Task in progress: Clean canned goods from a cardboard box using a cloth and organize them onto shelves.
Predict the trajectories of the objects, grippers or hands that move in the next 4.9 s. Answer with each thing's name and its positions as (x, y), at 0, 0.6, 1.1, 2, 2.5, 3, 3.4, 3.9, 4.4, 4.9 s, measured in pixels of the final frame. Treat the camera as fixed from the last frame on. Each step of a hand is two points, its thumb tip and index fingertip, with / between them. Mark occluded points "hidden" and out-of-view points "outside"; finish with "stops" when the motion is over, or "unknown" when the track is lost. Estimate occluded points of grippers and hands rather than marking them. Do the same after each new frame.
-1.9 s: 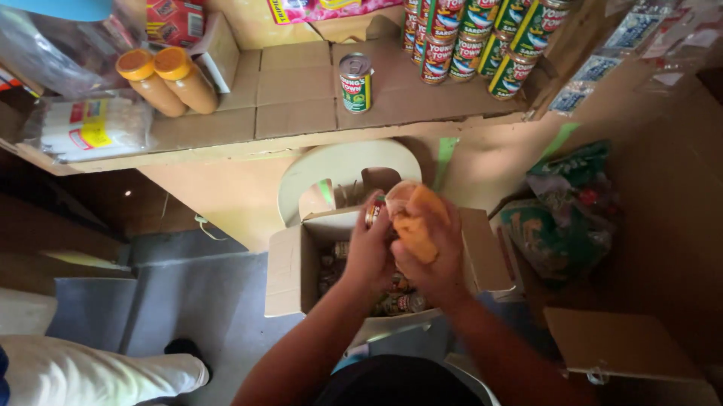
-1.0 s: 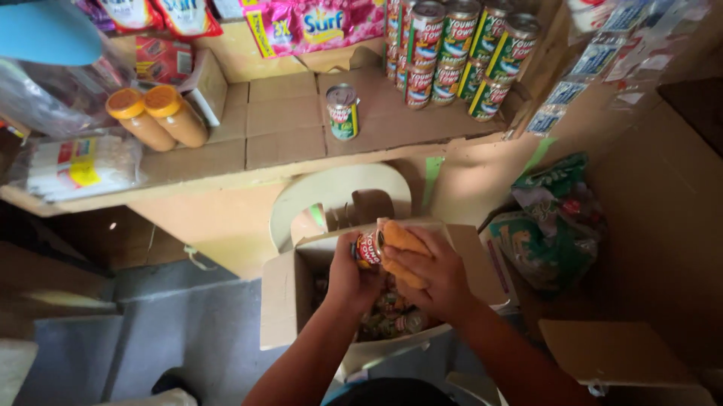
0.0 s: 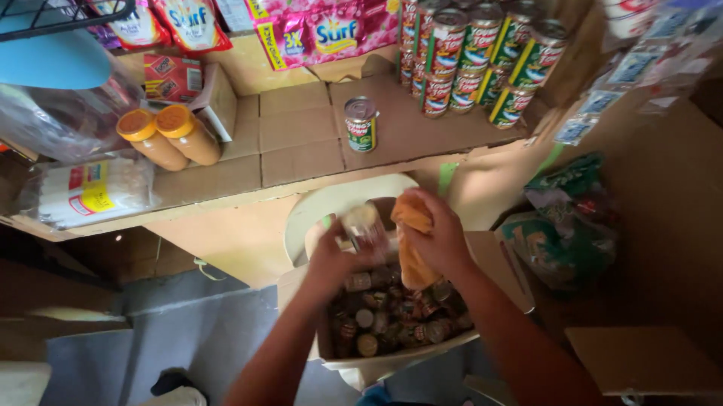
orange cloth: (413, 237) (381, 246) (445, 343) (458, 350) (439, 277) (466, 243) (479, 258) (475, 253) (486, 233) (450, 251)
red sardine can: (364, 228) (327, 147) (328, 140) (332, 126) stops
red sardine can: hidden hidden hidden hidden hidden (485, 292) (484, 290) (471, 275) (465, 273) (423, 266)
left hand: (373, 257)/(361, 223) (336, 165)/(300, 135) (402, 311)/(397, 304) (428, 314)/(411, 299) (444, 275)/(448, 261) (514, 312)/(488, 264) (508, 309)/(485, 263) (494, 299)/(475, 251) (498, 291)/(473, 255) (390, 243)/(430, 233)
right hand: (404, 223)/(408, 189) (363, 231)/(356, 185) (438, 332)/(432, 312) (459, 326)/(456, 310) (454, 307)/(463, 263) (496, 262)/(490, 237) (519, 291)/(505, 271) (505, 282)/(497, 264) (507, 232)/(501, 221) (458, 275)/(470, 243)

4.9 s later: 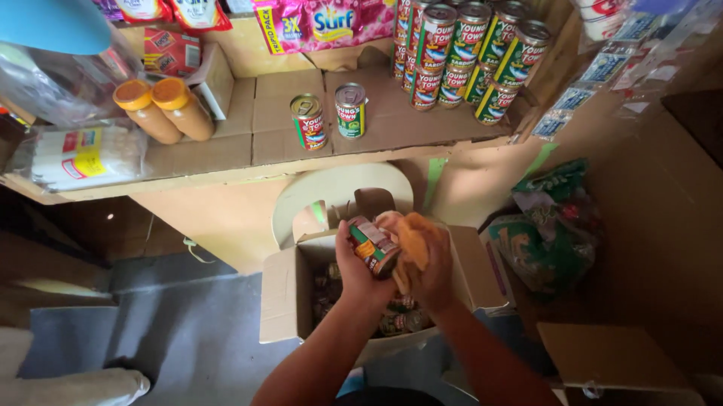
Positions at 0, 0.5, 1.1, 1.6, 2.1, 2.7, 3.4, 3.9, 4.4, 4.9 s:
orange cloth: (411, 241) (380, 271) stops
red sardine can: (308, 122) (308, 122) (297, 111) (353, 162) (404, 184) (415, 151) (437, 91) (441, 82) (440, 83) (433, 96)
red sardine can: (372, 245) (347, 194) (361, 146) (391, 112) (417, 129) (429, 104) (452, 53) (455, 39) (454, 40) (442, 54)
left hand: (343, 222)/(381, 216) (357, 192)/(339, 169) (307, 127)/(275, 100) (353, 191)/(349, 151) (406, 212)/(407, 163) (419, 177)/(411, 135) (447, 107)/(435, 72) (446, 99)/(429, 66) (447, 98)/(429, 62) (434, 106)/(421, 78)
right hand: (400, 255)/(414, 227) (342, 238)/(345, 195) (355, 167)/(362, 132) (385, 127)/(391, 97) (412, 147)/(414, 114) (417, 153)/(438, 113) (438, 87)/(455, 57) (448, 75)/(466, 44) (445, 81)/(462, 51) (437, 96)/(455, 65)

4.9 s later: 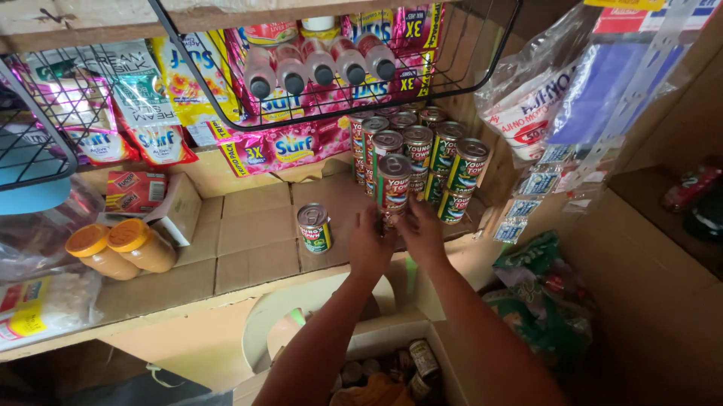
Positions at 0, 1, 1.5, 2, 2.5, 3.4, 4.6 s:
orange cloth: (373, 394) (373, 394) (373, 394) (373, 394) outside outside (433, 384)
red sardine can: (391, 219) (349, 173) (347, 170) (339, 180) stops
red sardine can: (393, 183) (348, 142) (342, 136) hidden hidden hidden (332, 149)
left hand: (393, 228)/(377, 205) (362, 177)/(338, 161) (360, 171)/(339, 162) (376, 311)/(379, 298) outside outside outside/(392, 405)
right hand: (395, 217)/(407, 190) (368, 211)/(364, 191) (364, 205)/(366, 189) (390, 300)/(382, 298) outside outside (434, 356)/(420, 356)

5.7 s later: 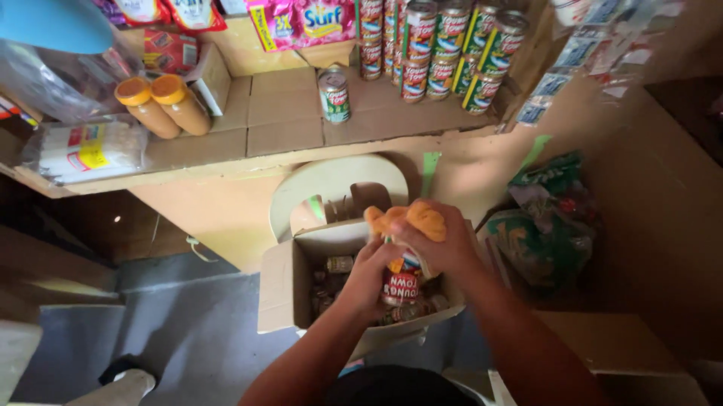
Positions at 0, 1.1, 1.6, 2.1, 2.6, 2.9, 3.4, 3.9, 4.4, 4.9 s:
orange cloth: (409, 223) (400, 178) (367, 182) (343, 152) (407, 241) (403, 277) (416, 309) (417, 303) (427, 270) (413, 229)
red sardine can: (401, 279) (366, 216) (348, 150) (333, 100) (335, 116) stops
green sardine can: hidden hidden hidden hidden hidden hidden hidden (400, 281) (403, 259) (383, 225)
left hand: (398, 246)/(405, 234) (365, 223)/(371, 204) (355, 165)/(338, 139) (343, 111)/(316, 85) (389, 244)/(396, 244) (390, 287)/(389, 286) (406, 278)/(399, 267) (407, 282)/(395, 278) (396, 254)/(405, 258) (398, 244)/(376, 211)
right hand: (399, 226)/(401, 220) (404, 175)/(411, 174) (369, 167)/(372, 163) (336, 156)/(355, 113) (404, 234)/(408, 233) (397, 276)/(397, 267) (421, 310)/(418, 299) (421, 308)/(419, 293) (419, 263)/(421, 256) (396, 230)/(393, 206)

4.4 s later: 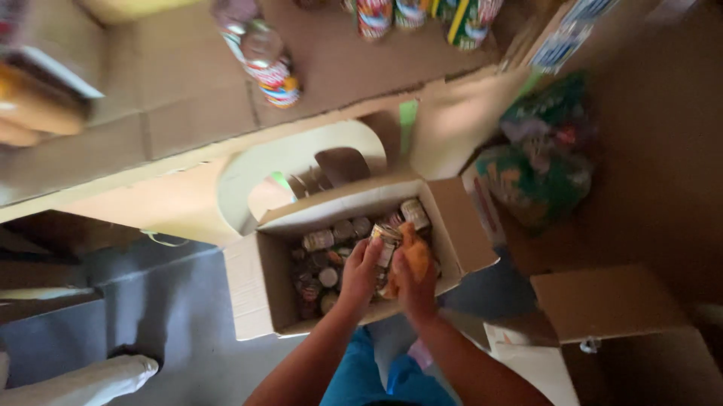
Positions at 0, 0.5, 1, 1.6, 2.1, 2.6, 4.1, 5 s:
orange cloth: (412, 257) (391, 257) (385, 267) (391, 251) (334, 275) (326, 249) (347, 132) (360, 104)
red sardine can: (271, 68) (271, 68) (271, 68) (271, 68) (271, 68) (271, 68) (230, 32) (252, 27)
green sardine can: (235, 25) (235, 25) (235, 25) (235, 25) (235, 25) (235, 25) (235, 25) outside
green sardine can: (384, 245) (352, 232) (346, 246) (352, 243) (307, 203) (290, 191) (314, 45) (339, 12)
left hand: (375, 242)/(387, 240) (373, 255)/(342, 214) (368, 270)/(350, 220) (365, 272)/(350, 222) (270, 188)/(322, 193) (259, 194)/(330, 187) (244, 66)/(191, 7) (211, 27)/outside
right hand: (403, 248)/(405, 234) (366, 255)/(360, 221) (362, 286)/(358, 237) (376, 231)/(380, 213) (320, 283)/(320, 266) (308, 270)/(315, 224) (302, 92)/(311, 62) (321, 52)/(333, 24)

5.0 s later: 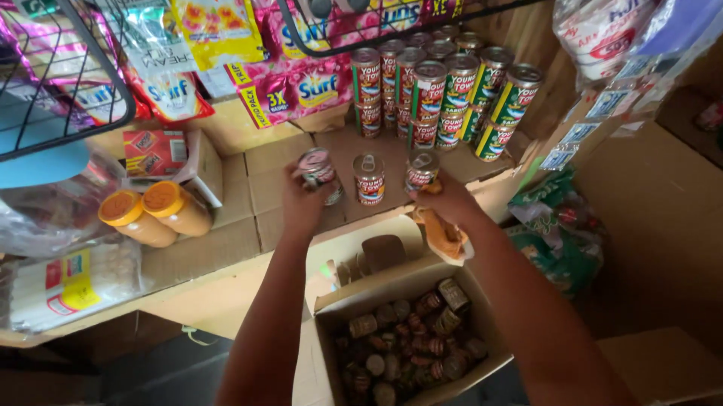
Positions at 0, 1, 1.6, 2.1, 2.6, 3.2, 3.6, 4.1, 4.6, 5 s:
orange cloth: (441, 229) (479, 235) (497, 210) (501, 199) (492, 212) (509, 216) (507, 215) (508, 212) (511, 223) (508, 257)
green sardine can: (319, 174) (410, 187) (414, 182) (432, 186) (445, 181) (464, 159) (473, 158) (476, 157) (480, 160) (483, 167)
green sardine can: (421, 173) (442, 175) (468, 154) (446, 149) (457, 145) (471, 120) (482, 119) (483, 116) (487, 121) (490, 128)
left hand: (335, 189)/(307, 165) (438, 194)/(406, 169) (445, 195)/(414, 163) (458, 198)/(442, 174) (465, 185)/(440, 149) (486, 166)/(455, 134) (498, 165)/(468, 131) (497, 165)/(468, 128) (499, 169)/(466, 134) (506, 269)/(494, 248)
right hand: (411, 197)/(414, 179) (441, 206)/(461, 192) (469, 181)/(466, 166) (457, 178)/(451, 149) (463, 177)/(469, 150) (493, 179)/(505, 159) (491, 180)/(500, 157) (494, 177)/(503, 164) (499, 188)/(506, 179) (494, 246)/(499, 242)

